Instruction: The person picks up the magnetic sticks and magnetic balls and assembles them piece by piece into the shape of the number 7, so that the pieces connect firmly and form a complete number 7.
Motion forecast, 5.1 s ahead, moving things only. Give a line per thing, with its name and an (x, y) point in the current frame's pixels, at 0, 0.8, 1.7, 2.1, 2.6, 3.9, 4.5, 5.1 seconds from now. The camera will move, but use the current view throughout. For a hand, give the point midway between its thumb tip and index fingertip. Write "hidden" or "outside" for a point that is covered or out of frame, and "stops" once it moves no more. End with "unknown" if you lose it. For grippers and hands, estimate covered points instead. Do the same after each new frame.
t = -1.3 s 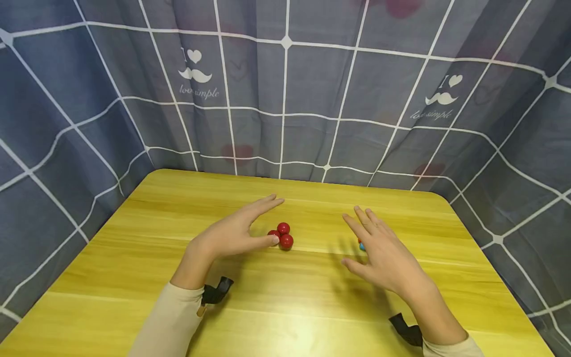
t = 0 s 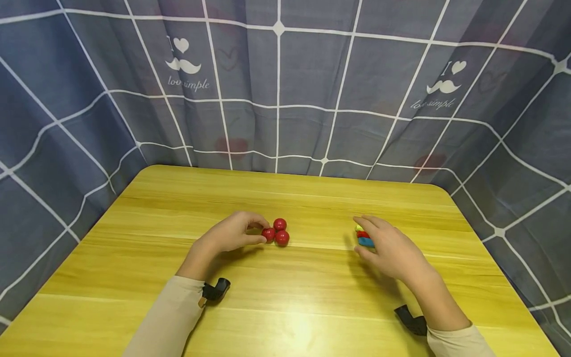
red magnetic ball: (269, 235) (265, 242) (273, 260) (275, 262) (276, 266) stops
blue magnetic stick: (367, 242) (368, 242) (369, 257) (363, 263) (357, 271) (333, 271) (320, 272) (309, 271)
left hand: (266, 236) (263, 246) (272, 265) (273, 267) (275, 271) (276, 276) stops
right hand: (354, 235) (366, 245) (367, 262) (363, 268) (356, 275) (331, 279) (318, 280) (305, 280)

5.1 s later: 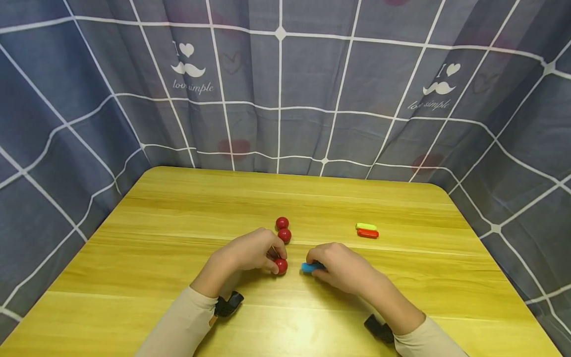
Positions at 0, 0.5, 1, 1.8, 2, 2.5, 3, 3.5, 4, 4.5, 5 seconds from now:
red magnetic ball: (285, 235) (285, 235) (285, 235) (285, 235) (285, 235) (285, 235) (285, 235) (283, 237) (294, 242) (302, 246) (311, 254)
blue magnetic stick: (311, 267) (305, 266) (298, 265) (293, 267) stops
right hand: (308, 275) (301, 274) (295, 272) (294, 272) (295, 266) (294, 255) (287, 241) (281, 240) (288, 247) (297, 251) (306, 259)

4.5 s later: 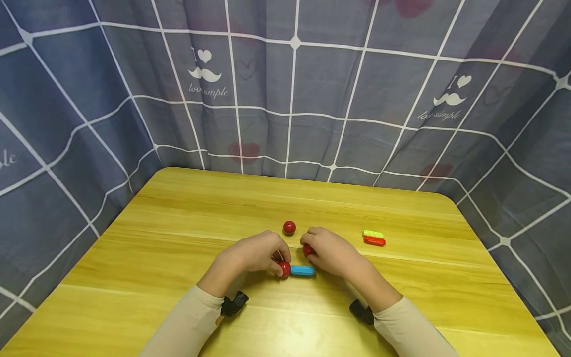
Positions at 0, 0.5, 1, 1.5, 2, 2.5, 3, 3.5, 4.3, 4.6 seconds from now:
red magnetic ball: (310, 250) (319, 258) (321, 264) stops
red magnetic stick: (374, 241) (374, 241) (374, 241) (374, 241) (374, 241) (374, 241) (374, 241) (373, 241) (371, 254) (368, 260)
right hand: (304, 254) (314, 263) (316, 270) (317, 273) (318, 274) (339, 262) (366, 245) (375, 246) (371, 260) (369, 265)

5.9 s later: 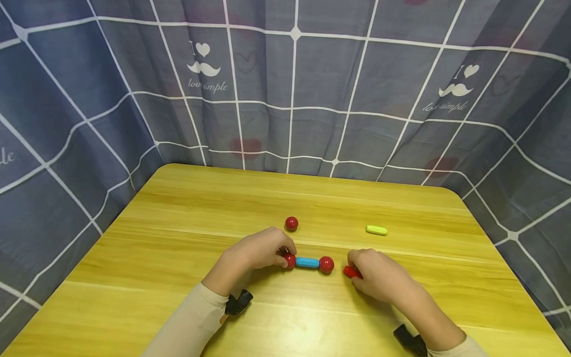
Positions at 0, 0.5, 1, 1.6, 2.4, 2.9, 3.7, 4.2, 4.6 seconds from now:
red magnetic stick: (352, 273) (347, 278) (338, 286) (327, 286) (321, 283) stops
yellow-green magnetic stick: (377, 230) (377, 230) (377, 230) (377, 230) (377, 230) (377, 230) (373, 233) (376, 242) (376, 251)
right hand: (353, 279) (349, 286) (336, 291) (328, 288) (331, 282) (354, 255) (370, 236) (374, 244) (374, 254)

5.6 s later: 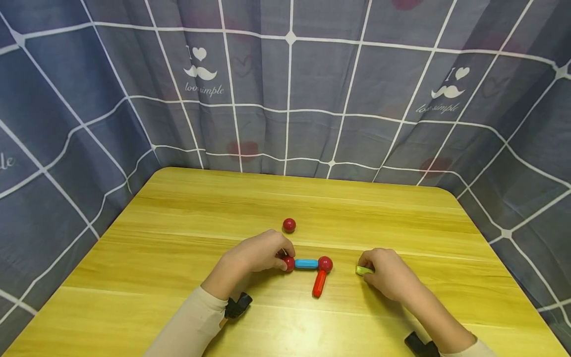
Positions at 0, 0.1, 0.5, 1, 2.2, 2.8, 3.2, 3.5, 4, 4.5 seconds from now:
yellow-green magnetic stick: (364, 271) (364, 272) (360, 277) (356, 285) (325, 320) (318, 315) (314, 318) stops
right hand: (362, 275) (361, 277) (360, 285) (356, 291) (325, 325) (319, 321) (318, 318) (317, 318) (323, 299) (318, 287)

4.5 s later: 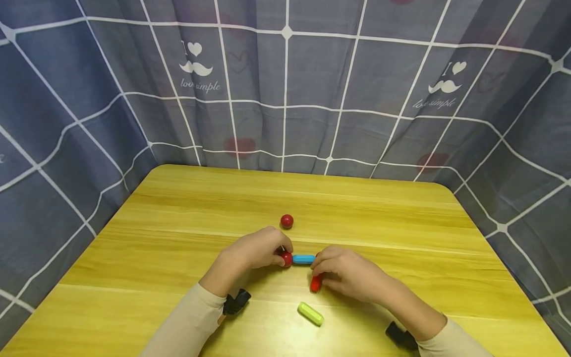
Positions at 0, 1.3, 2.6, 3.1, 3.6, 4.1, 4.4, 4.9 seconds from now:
yellow-green magnetic stick: (310, 313) (311, 314) (302, 299) (305, 295) (310, 298) stops
left hand: (286, 264) (309, 309) (300, 307) (301, 306) (304, 304) (286, 250) (275, 220) (286, 218)

